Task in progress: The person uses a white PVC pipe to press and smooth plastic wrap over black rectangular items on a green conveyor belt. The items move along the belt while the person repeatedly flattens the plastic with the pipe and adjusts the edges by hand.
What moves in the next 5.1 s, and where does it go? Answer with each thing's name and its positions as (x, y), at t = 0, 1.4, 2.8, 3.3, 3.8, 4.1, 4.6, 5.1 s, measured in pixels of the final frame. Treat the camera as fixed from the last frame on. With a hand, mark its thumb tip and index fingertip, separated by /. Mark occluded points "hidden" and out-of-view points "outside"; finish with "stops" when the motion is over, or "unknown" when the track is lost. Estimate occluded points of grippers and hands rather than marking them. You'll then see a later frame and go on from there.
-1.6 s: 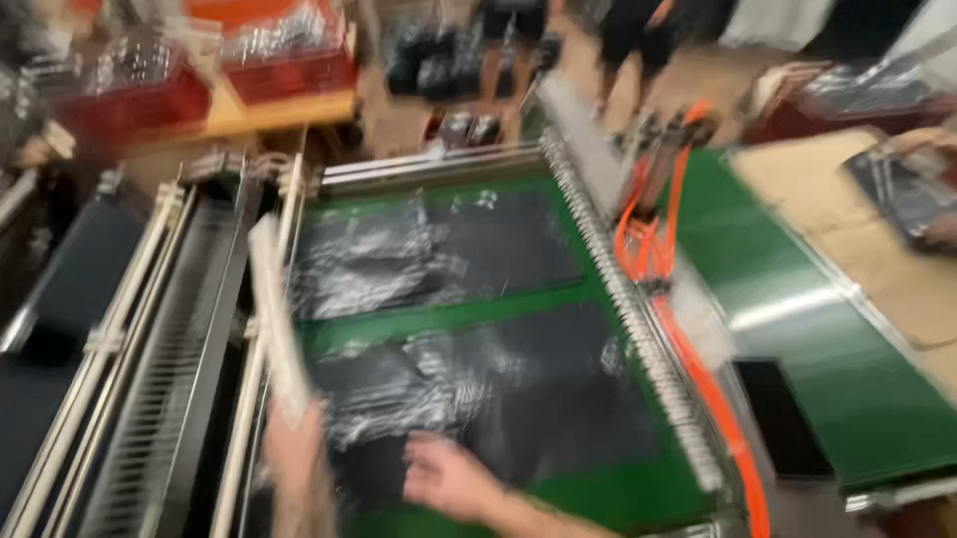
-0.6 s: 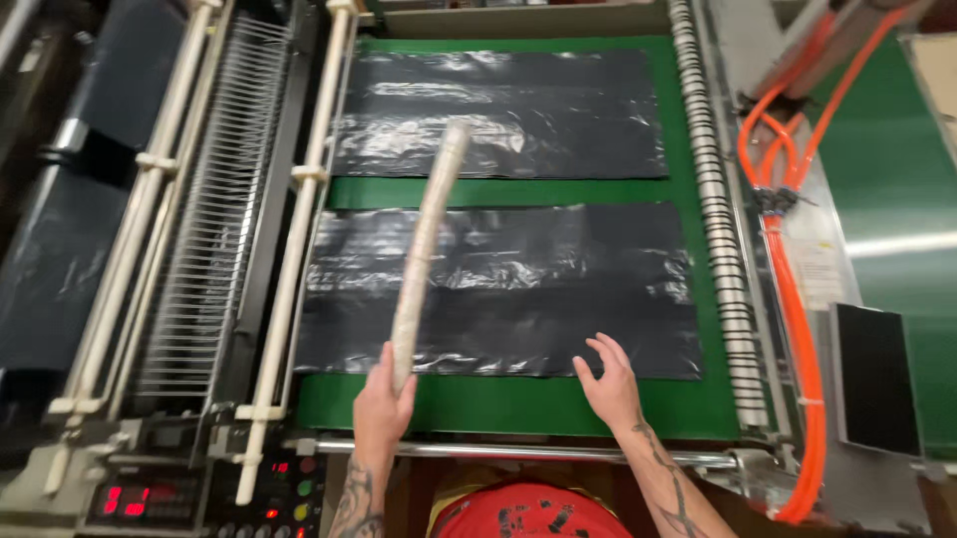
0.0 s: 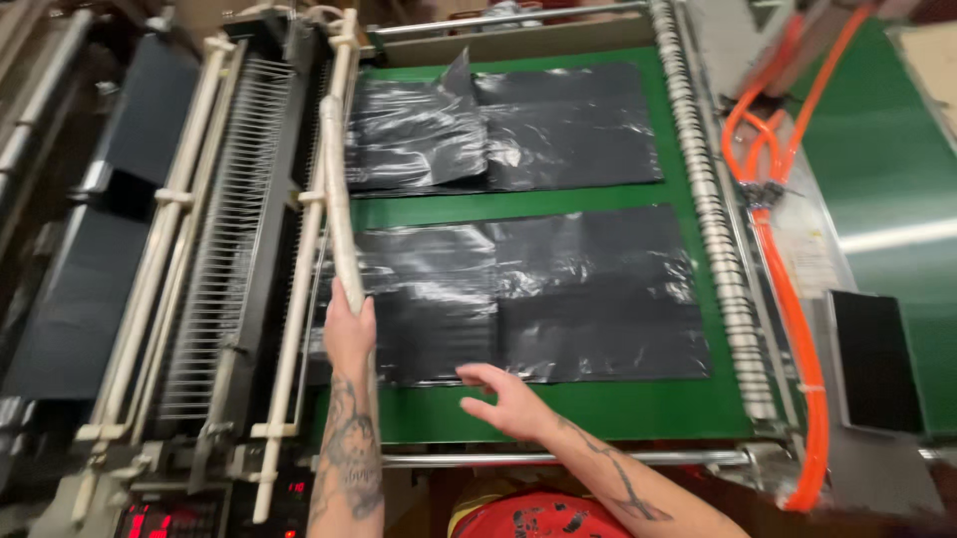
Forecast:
white plastic-wrapped pipe: (342, 239) (310, 255) (367, 287) (394, 203) (595, 224) (499, 261) (314, 309) (382, 279)
left hand: (373, 300)/(341, 278) (347, 331)/(310, 310) (392, 382)/(359, 357) (415, 272)/(387, 250) (589, 264)/(574, 234) (474, 365)/(457, 326) (377, 408)/(336, 395) (397, 405)/(363, 379)
right hand: (465, 402)/(460, 370) (487, 391)/(485, 361) (512, 371)/(510, 352) (457, 372)/(464, 338) (625, 319)/(647, 307) (587, 365)/(597, 345) (499, 376)/(497, 357) (532, 397)/(534, 382)

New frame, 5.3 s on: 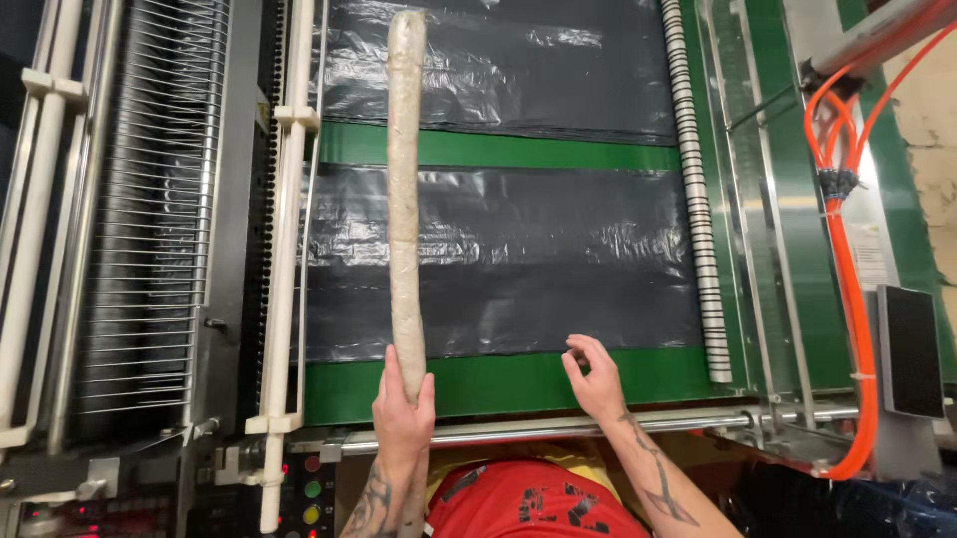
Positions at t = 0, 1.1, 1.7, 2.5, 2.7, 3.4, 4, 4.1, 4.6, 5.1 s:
white plastic-wrapped pipe: (404, 224) (417, 257) (357, 171) (606, 220) (525, 235) (387, 177) (402, 129) (413, 121) (619, 201) (435, 221)
left hand: (427, 376)/(389, 345) (434, 375)/(398, 347) (386, 257)/(343, 226) (560, 317)/(545, 270) (495, 357)/(476, 315) (414, 304)/(372, 271) (433, 228)/(391, 197) (445, 217)/(406, 187) (607, 250)/(585, 219) (454, 353)/(419, 323)
right hand: (568, 352)/(566, 341) (556, 365)/(551, 358) (516, 402)/(498, 370) (593, 326)/(611, 299) (591, 329)/(609, 299) (590, 319)/(611, 292) (493, 354)/(481, 328) (485, 352)/(476, 317) (634, 318)/(641, 304) (595, 357)/(606, 332)

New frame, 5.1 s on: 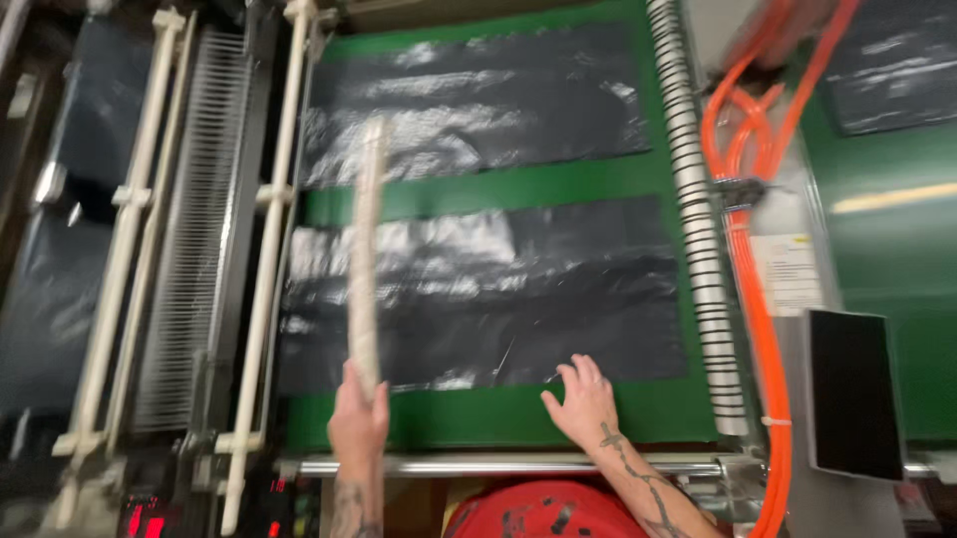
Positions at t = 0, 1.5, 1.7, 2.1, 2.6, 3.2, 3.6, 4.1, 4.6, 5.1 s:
white plastic-wrapped pipe: (363, 269) (399, 284) (305, 285) (302, 261) (566, 261) (368, 278) (264, 251) (537, 217) (425, 273) (269, 265)
left hand: (383, 385)/(351, 359) (389, 397)/(366, 362) (343, 388)/(308, 365) (338, 317)/(302, 298) (543, 311)/(534, 271) (375, 393)/(346, 362) (314, 335)/(273, 317) (536, 263)/(517, 230) (405, 381)/(387, 343) (315, 358)/(275, 338)
right hand: (547, 391)/(562, 365) (576, 365)/(600, 342) (537, 371)/(540, 354) (429, 418)/(428, 377) (595, 346)/(633, 328) (561, 379)/(584, 352) (440, 442)/(435, 408) (558, 320)/(583, 296) (547, 398)/(559, 374) (456, 407)/(458, 387)

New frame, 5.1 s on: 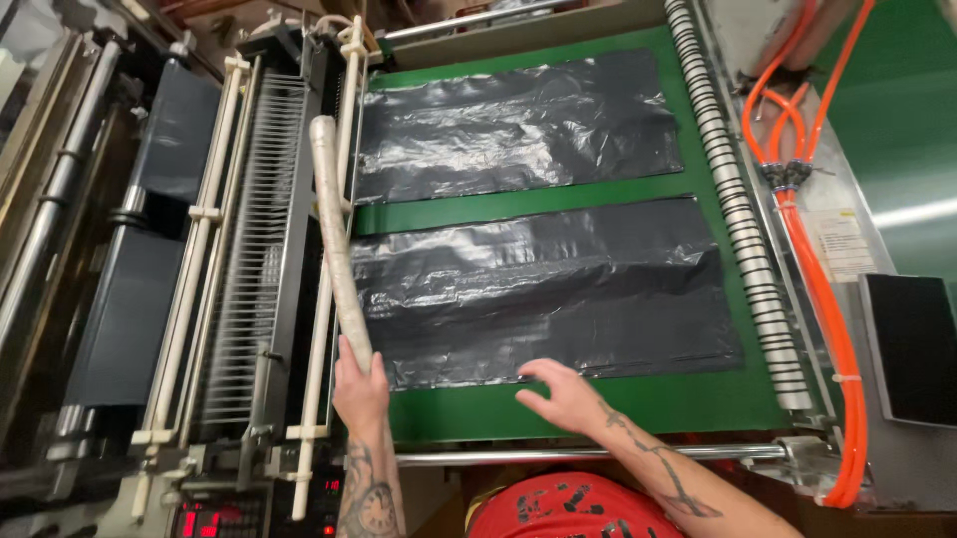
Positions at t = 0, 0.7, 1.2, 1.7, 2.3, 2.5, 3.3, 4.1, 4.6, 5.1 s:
white plastic-wrapped pipe: (339, 266) (605, 208) (419, 293) (341, 245) (620, 208) (593, 231) (327, 246) (588, 249) (371, 291) (399, 224)
left hand: (379, 354)/(343, 335) (596, 265)/(579, 235) (425, 403)/(399, 374) (378, 322)/(344, 302) (609, 259)/(593, 229) (564, 316)/(549, 279) (377, 329)/(341, 314) (555, 331)/(542, 298) (410, 392)/(376, 372) (429, 275)/(398, 255)
right hand: (520, 394)/(519, 376) (682, 313)/(694, 315) (585, 382)/(590, 362) (482, 397)/(477, 374) (651, 323)/(684, 305) (646, 362)/(678, 336) (494, 425)/(487, 395) (630, 405)/(641, 381) (582, 401)/(584, 383) (494, 376)/(490, 344)

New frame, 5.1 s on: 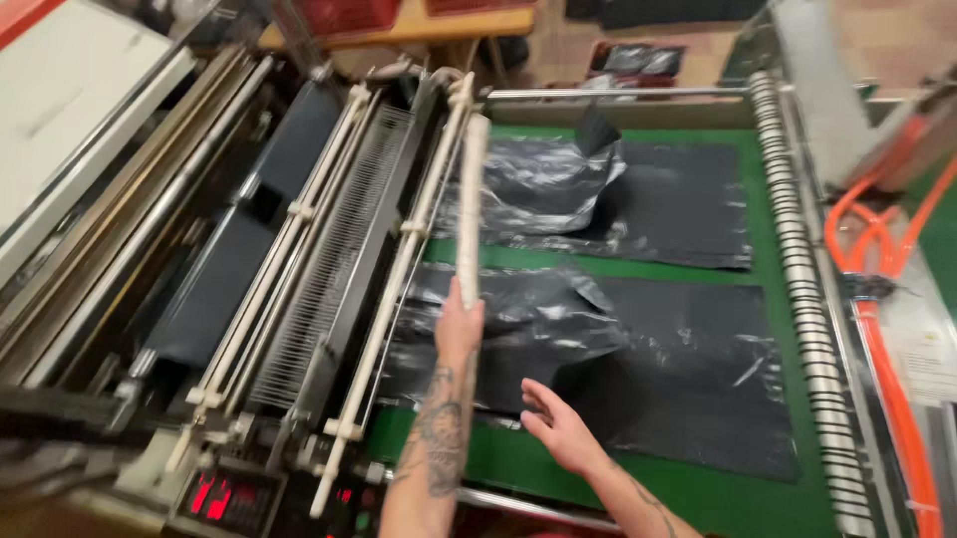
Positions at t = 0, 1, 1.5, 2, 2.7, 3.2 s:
white plastic-wrapped pipe: (468, 254) (467, 285) (408, 254) (667, 280) (414, 206) (463, 232)
left hand: (484, 307)/(460, 282) (463, 384)/(441, 354) (427, 301)/(401, 281) (652, 346)/(641, 320) (429, 296)/(400, 270) (474, 281)/(455, 267)
right hand: (528, 416)/(528, 385) (617, 439)/(628, 417) (502, 436)/(496, 410) (704, 390)/(733, 384) (561, 404)/(560, 378) (502, 435)/(507, 400)

